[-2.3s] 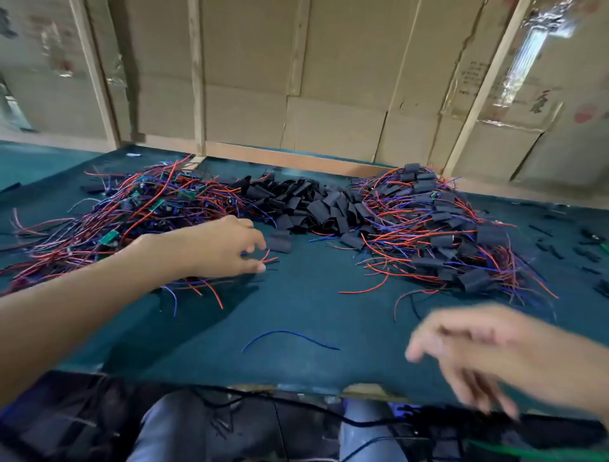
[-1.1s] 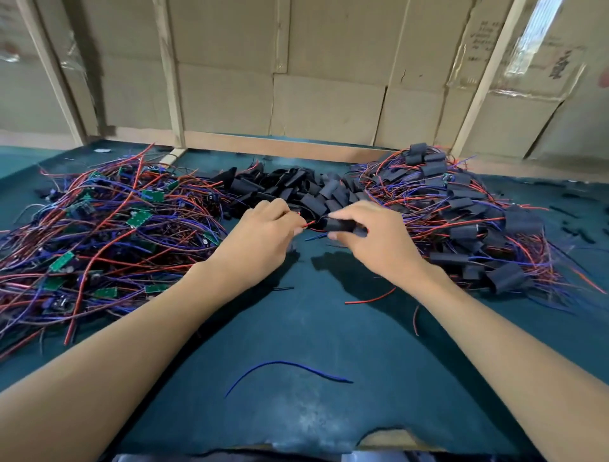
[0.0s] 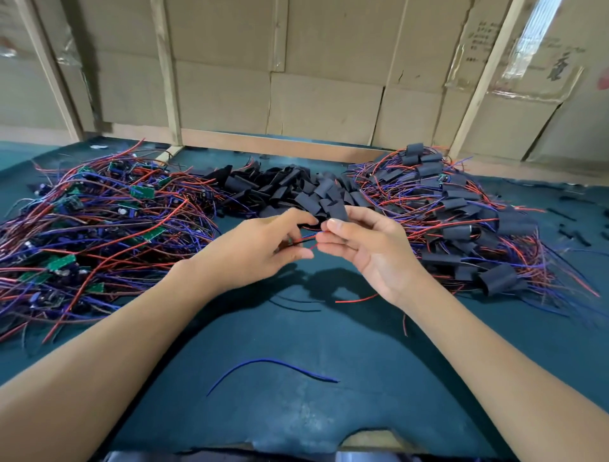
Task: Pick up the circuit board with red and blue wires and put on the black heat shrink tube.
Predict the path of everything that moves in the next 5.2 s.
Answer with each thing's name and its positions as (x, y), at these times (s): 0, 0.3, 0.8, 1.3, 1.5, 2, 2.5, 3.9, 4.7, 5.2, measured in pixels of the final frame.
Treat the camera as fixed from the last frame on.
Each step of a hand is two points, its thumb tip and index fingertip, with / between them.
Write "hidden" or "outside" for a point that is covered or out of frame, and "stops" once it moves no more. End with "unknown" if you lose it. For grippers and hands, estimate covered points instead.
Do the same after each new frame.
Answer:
small green circuit board with red and blue wires: hidden hidden (260, 198) (309, 223) (309, 236) (351, 221) (307, 199) (285, 194) (304, 207) (319, 218)
black heat shrink tube: (335, 213) (362, 201) (373, 202) (328, 244) (333, 242) (370, 215) (357, 217) (332, 238) (343, 233) (338, 228)
left hand: (312, 254)/(315, 217) (270, 256)/(292, 239) (256, 207)/(269, 190) (302, 232)/(306, 211) (312, 246)/(317, 212) (287, 225)/(284, 226) (300, 206)/(304, 208) (284, 194)/(290, 207) (310, 186)/(312, 228) (310, 213)/(314, 214)
right hand: (329, 229)/(331, 214) (357, 213)/(360, 211) (360, 208)/(375, 190) (317, 262)/(324, 231) (322, 261)/(326, 235) (356, 223)/(363, 207) (346, 223)/(355, 205) (324, 240)/(318, 239) (334, 227)/(332, 233) (328, 235)/(326, 214)

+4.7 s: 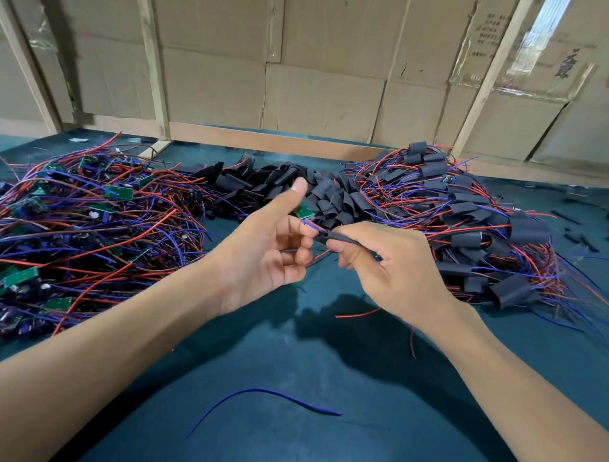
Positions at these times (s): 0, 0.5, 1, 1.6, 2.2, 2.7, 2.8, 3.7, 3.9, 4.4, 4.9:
small green circuit board with red and blue wires: (304, 212) (321, 225) (331, 216) (429, 168) hidden hidden hidden hidden hidden hidden hidden
black heat shrink tube: (347, 242) (341, 236) (351, 230) (445, 178) (471, 201) hidden hidden hidden hidden hidden hidden
small circuit board with red and blue wires: (279, 272) (279, 272) hidden hidden (281, 216) (314, 227) (332, 218) (385, 202) (394, 202) (409, 199) (420, 196)
left hand: (311, 190)/(313, 236) (311, 220)/(316, 220) (316, 215)/(333, 216) (289, 268)/(284, 256) (294, 220)/(298, 199) (306, 226)/(320, 198) (287, 210)/(304, 192) (297, 251)/(306, 199) (298, 254)/(308, 199) (288, 260)/(307, 211) (294, 259)/(308, 205)
right hand: (338, 235)/(335, 241) (331, 244)/(328, 220) (333, 237)/(341, 200) (428, 178)/(439, 147) (474, 209)/(458, 173) (324, 230)/(315, 235) (340, 218)/(334, 222) (370, 203)/(365, 193) (373, 212)/(371, 189) (375, 206)/(384, 186) (387, 198)/(395, 178)

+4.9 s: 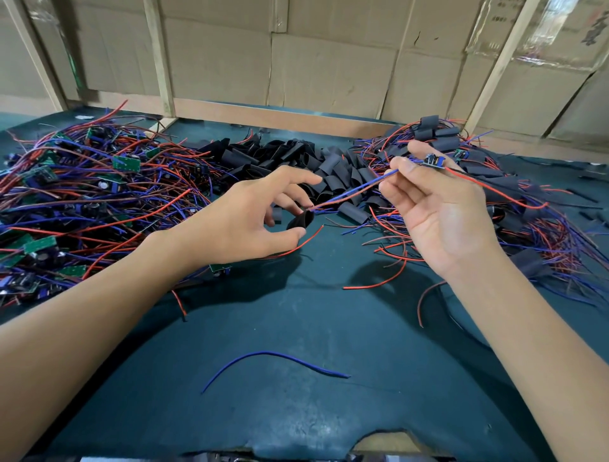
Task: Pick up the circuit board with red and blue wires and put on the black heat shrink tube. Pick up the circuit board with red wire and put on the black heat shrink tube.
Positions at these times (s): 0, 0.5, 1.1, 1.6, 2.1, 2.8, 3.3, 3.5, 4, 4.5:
small circuit board with red and blue wires: (434, 162) (429, 169) (375, 194) (346, 204) (334, 196) (329, 201) hidden hidden hidden hidden
black heat shrink tube: (301, 220) (307, 215) (293, 208) (307, 209) (309, 207) (311, 209) (442, 197) (445, 203) stops
black heat shrink tube: hidden hidden hidden hidden hidden hidden (282, 192) (285, 194) (342, 203) (352, 214)
left hand: (303, 230)/(317, 176) (304, 228)/(318, 174) (307, 211)/(319, 162) (316, 216)/(323, 168) (319, 218)/(327, 168) (322, 220)/(331, 176) (276, 219)/(286, 201) (280, 211)/(292, 178) (330, 214)/(337, 147) (290, 235)/(273, 242)
right hand: (399, 168)/(407, 147) (392, 174)/(404, 156) (342, 203)/(344, 180) (353, 201)/(337, 177) (349, 204)/(349, 185) (336, 211)/(337, 203) (487, 182)/(498, 164) (483, 158)/(563, 143) (336, 207)/(333, 190) (350, 214)/(346, 209)

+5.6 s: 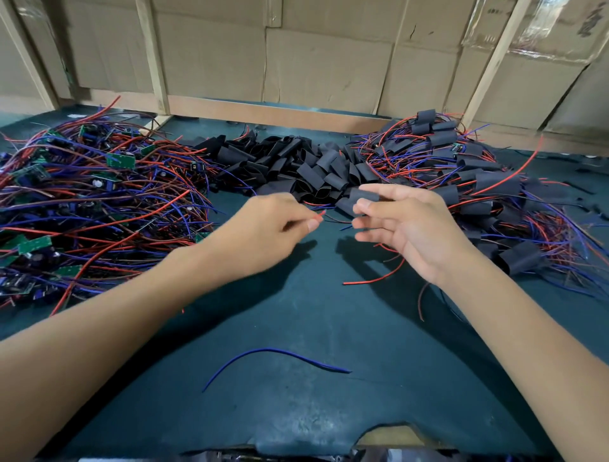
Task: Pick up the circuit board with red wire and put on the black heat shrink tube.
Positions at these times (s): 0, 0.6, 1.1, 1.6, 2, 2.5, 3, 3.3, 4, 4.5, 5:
small green circuit board with red wire: hidden hidden (248, 268) (253, 264) (260, 268) (285, 238) (293, 227) (298, 219) (311, 200) (331, 205) (325, 205)
black heat shrink tube: (363, 198) (367, 197) (357, 189) (352, 196) (343, 203) (368, 193) (366, 203) (360, 208) (353, 210) (352, 209) (345, 204)
left hand: (314, 221)/(316, 225) (278, 230)/(270, 230) (324, 181)/(331, 220) (323, 176)/(322, 206) (327, 191)/(318, 215) (302, 221)/(294, 231) (303, 191)/(314, 185) (294, 189)/(312, 174) (313, 210)/(314, 195) (319, 210)/(324, 201) (315, 207)/(316, 201)
right hand: (359, 207)/(358, 190) (362, 204)/(365, 188) (361, 192)/(354, 191) (355, 207)/(343, 196) (339, 213)/(335, 190) (362, 202)/(363, 175) (347, 209)/(348, 183) (343, 214)/(343, 181) (333, 223)/(338, 183) (336, 222)/(341, 185) (329, 218)/(337, 177)

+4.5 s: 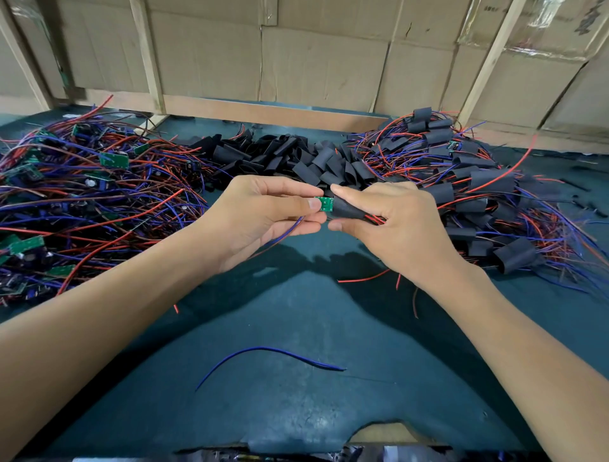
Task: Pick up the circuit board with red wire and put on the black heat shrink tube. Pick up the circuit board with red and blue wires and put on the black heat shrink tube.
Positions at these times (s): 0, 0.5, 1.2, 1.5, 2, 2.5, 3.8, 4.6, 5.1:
black heat shrink tube: (346, 208) (339, 203) (356, 194) (404, 171) (423, 195) (434, 217) stops
small circuit board with red and blue wires: hidden hidden hidden hidden (220, 221) (315, 203) hidden hidden hidden
black heat shrink tube: hidden hidden hidden hidden (267, 192) hidden hidden (268, 197) (277, 200)
left hand: (314, 209)/(319, 200) (310, 205)/(311, 200) (320, 221)/(337, 170) (286, 172)/(291, 145) (226, 230)/(226, 223) (316, 209)/(312, 194) (297, 207)/(297, 206) (262, 211)/(264, 188) (263, 199)/(248, 185)
right hand: (331, 220)/(336, 183) (324, 217)/(331, 176) (341, 205)/(348, 168) (397, 180)/(384, 146) (440, 194)/(399, 157) (325, 223)/(319, 205) (327, 237)/(319, 235) (335, 287)/(325, 269) (329, 222)/(317, 221)

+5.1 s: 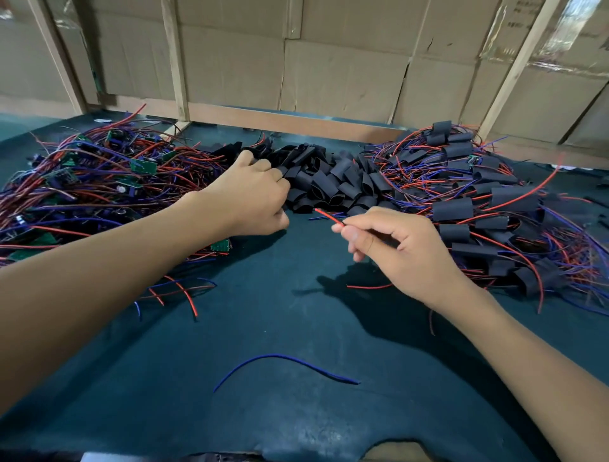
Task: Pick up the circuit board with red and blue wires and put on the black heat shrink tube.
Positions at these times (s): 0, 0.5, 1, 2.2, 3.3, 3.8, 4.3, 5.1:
small circuit board with red and blue wires: hidden hidden hidden hidden (342, 230) (330, 228) (330, 228) (330, 233)
black heat shrink tube: (297, 209) (313, 216) (305, 218) (272, 196) (302, 239) (316, 225) (313, 234) (318, 237)
left hand: (283, 207)/(269, 192) (310, 222)/(317, 194) (307, 222)/(315, 196) (279, 199)/(284, 180) (296, 239)/(317, 222) (309, 229)/(312, 215) (305, 242)/(313, 220) (310, 244)/(312, 223)
right hand: (349, 233)/(338, 232) (360, 206)/(354, 214) (353, 220)/(350, 225) (366, 215)/(357, 212) (343, 239)/(331, 218) (342, 236)/(339, 222) (342, 236)/(340, 219) (330, 236)/(333, 231)

